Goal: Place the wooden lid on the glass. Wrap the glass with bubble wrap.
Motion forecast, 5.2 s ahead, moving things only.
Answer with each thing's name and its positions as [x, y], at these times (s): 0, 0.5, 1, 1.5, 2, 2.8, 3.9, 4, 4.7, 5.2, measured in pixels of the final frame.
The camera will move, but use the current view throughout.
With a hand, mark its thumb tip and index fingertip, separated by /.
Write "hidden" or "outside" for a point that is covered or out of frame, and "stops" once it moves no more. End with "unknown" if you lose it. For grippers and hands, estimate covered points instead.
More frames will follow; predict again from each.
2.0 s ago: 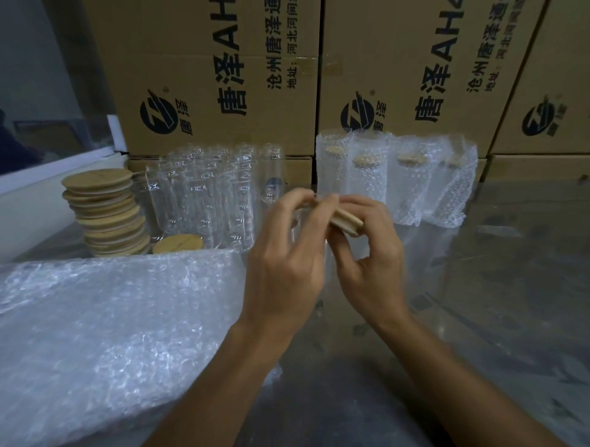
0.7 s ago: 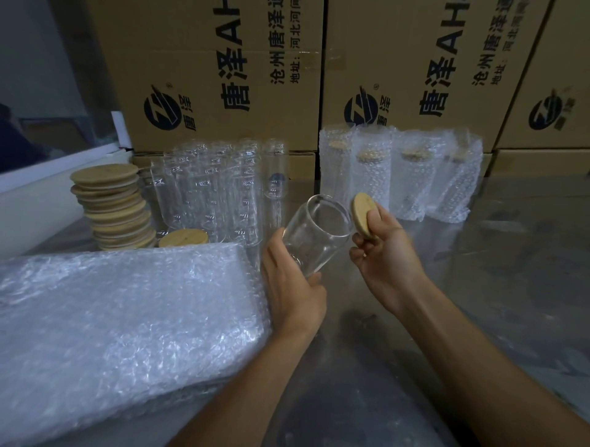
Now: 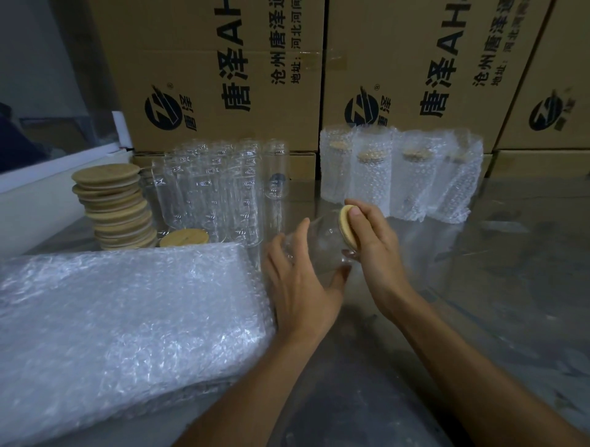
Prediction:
round wooden lid: [350, 226] [343, 230] [348, 230] [345, 213] [346, 197] [368, 182] stops
clear drinking glass: [322, 242] [320, 247] [325, 248] [330, 244] [335, 236] [361, 230] [364, 221] stops
bubble wrap pouch: [157, 287] [157, 287] [157, 287] [157, 287] [157, 287] [159, 287] [242, 249] [247, 249] [279, 252] [278, 255]
left hand: [346, 267]/[305, 218] [345, 262]/[305, 215] [349, 269]/[310, 216] [354, 259]/[305, 213] [345, 249]/[301, 210] [252, 270]/[220, 257] [310, 236]/[318, 232] [309, 238]/[320, 235] [288, 253]/[283, 241] [293, 253]/[305, 235]
right hand: [350, 207]/[341, 200] [326, 232]/[330, 200] [337, 228]/[335, 201] [320, 224]/[344, 182] [339, 217]/[342, 194] [346, 227]/[386, 203] [315, 241]/[302, 247] [314, 250]/[303, 254] [352, 230]/[361, 242] [342, 240]/[381, 212]

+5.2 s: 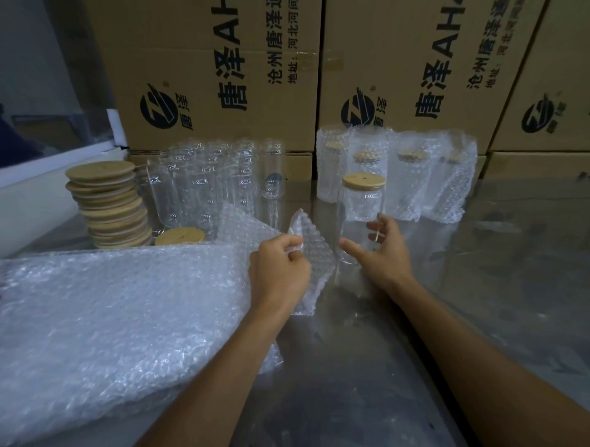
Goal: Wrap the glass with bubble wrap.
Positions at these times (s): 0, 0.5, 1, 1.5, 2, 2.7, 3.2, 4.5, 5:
round wooden lid: [363, 180] [385, 197] [367, 188] [371, 211] [375, 219] [352, 200] [323, 199] [333, 208] [321, 204]
clear drinking glass: [359, 221] [347, 215] [337, 224] [346, 245] [345, 251] [335, 239] [321, 240] [326, 238] [324, 257]
bubble wrap pouch: [275, 253] [268, 248] [273, 240] [281, 246] [286, 247] [327, 250] [321, 238] [336, 226] [328, 250]
left hand: [290, 252]/[302, 234] [337, 263]/[303, 229] [321, 271]/[294, 222] [339, 292]/[320, 224] [342, 301]/[329, 231] [304, 236]/[311, 261] [279, 189]/[287, 221] [356, 232]/[324, 176] [338, 215]/[320, 193]
right hand: [339, 239]/[376, 212] [343, 213]/[325, 231] [309, 255]/[337, 221] [330, 282]/[323, 232] [338, 296]/[329, 246] [315, 258]/[332, 230] [349, 212]/[346, 182] [305, 245]/[316, 215] [341, 207]/[330, 190]

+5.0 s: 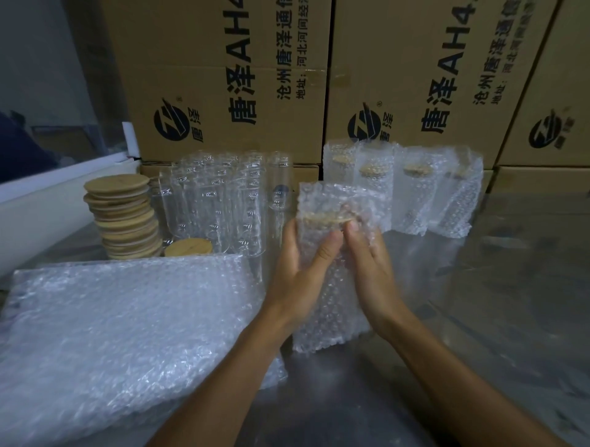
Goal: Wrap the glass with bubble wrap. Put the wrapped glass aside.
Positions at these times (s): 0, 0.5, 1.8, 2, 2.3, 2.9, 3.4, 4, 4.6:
round wooden lid: [327, 219] [319, 224] [318, 198] [364, 185] [409, 184] [492, 178] [482, 182] [484, 182] [480, 184]
clear drinking glass: [330, 272] [321, 273] [324, 240] [360, 227] [404, 219] [479, 210] [470, 213] [472, 214] [467, 219]
bubble wrap pouch: [334, 265] [321, 267] [322, 232] [362, 218] [406, 209] [484, 200] [476, 203] [476, 205] [471, 211]
left hand: [344, 231]/[326, 209] [327, 216]/[330, 213] [339, 244]/[286, 200] [360, 282]/[334, 236] [366, 316]/[351, 293] [368, 316]/[353, 301] [366, 316]/[353, 301] [368, 314]/[350, 303] [351, 271]/[337, 270]
right hand: [347, 223]/[336, 205] [336, 228]/[329, 211] [313, 286]/[327, 251] [341, 262]/[360, 239] [378, 245]/[412, 227] [447, 224]/[489, 229] [441, 227]/[483, 233] [445, 240]/[486, 240] [365, 269]/[366, 268]

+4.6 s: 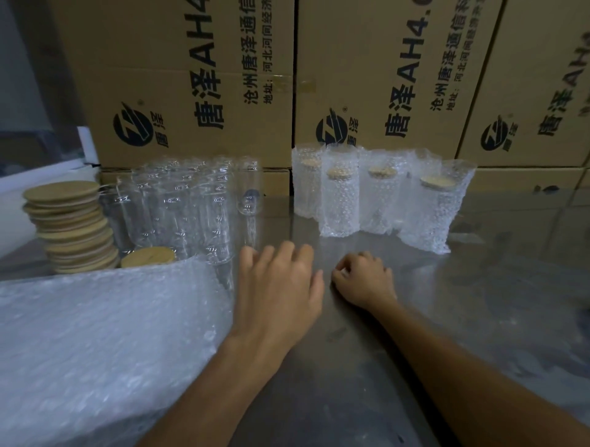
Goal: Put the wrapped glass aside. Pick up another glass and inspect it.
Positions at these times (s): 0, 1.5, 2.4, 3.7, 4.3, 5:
clear drinking glass: [211, 225] [235, 222] [262, 257] [264, 258] [261, 246] [264, 259]
left hand: [316, 271]/[303, 271] [200, 225]/[209, 235] [253, 284]/[266, 227] [276, 286]/[275, 223] [271, 273]/[258, 215] [270, 289]/[265, 223]
right hand: [334, 269]/[336, 269] [215, 223]/[238, 232] [245, 268]/[267, 234] [262, 236]/[281, 239] [264, 255]/[276, 229] [254, 264]/[274, 247]

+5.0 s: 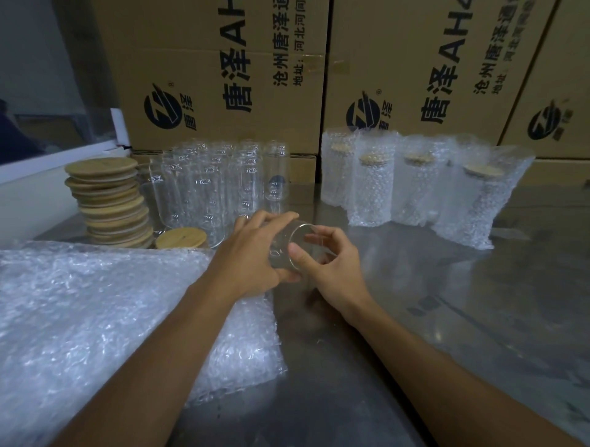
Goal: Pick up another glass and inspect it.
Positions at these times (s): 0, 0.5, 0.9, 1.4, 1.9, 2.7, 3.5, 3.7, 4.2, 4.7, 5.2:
clear drinking glass: [293, 246] [296, 242] [295, 243] [316, 242] [312, 245] [297, 220] [304, 231] [304, 234] [304, 236] [310, 216] [297, 209]
left hand: [302, 276]/[298, 208] [291, 272]/[291, 204] [313, 234]/[283, 200] [294, 268]/[304, 198] [313, 284]/[295, 202] [308, 246]/[290, 195] [307, 264]/[295, 196] [302, 265]/[297, 197] [302, 270]/[304, 200] [307, 259]/[304, 195] [299, 230]/[285, 195]
right hand: [287, 250]/[306, 233] [324, 230]/[314, 234] [305, 223]/[311, 202] [331, 228]/[306, 229] [336, 217]/[311, 224] [301, 225]/[325, 192] [318, 220]/[320, 208] [340, 219]/[323, 216] [329, 217]/[321, 210] [326, 222]/[321, 206] [296, 246]/[314, 194]

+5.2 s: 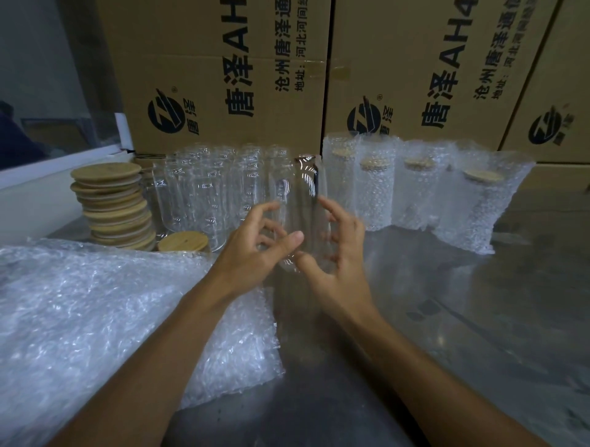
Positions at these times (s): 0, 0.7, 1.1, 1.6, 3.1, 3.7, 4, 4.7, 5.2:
clear drinking glass: [298, 214] [314, 233] [316, 239] [307, 244] [303, 235] [307, 232] [312, 231] [310, 234] [306, 238]
left hand: [299, 235]/[285, 200] [295, 254]/[300, 218] [305, 252]/[298, 206] [304, 236]/[298, 209] [295, 229]/[283, 200] [300, 231]/[286, 200] [296, 234]/[287, 198] [299, 246]/[287, 198] [297, 245]/[283, 204]
right hand: [296, 251]/[314, 200] [327, 208]/[345, 174] [334, 213]/[345, 187] [322, 211]/[307, 202] [335, 222]/[311, 217] [328, 212]/[308, 208] [342, 220]/[323, 206] [319, 220]/[335, 197] [317, 242]/[331, 208]

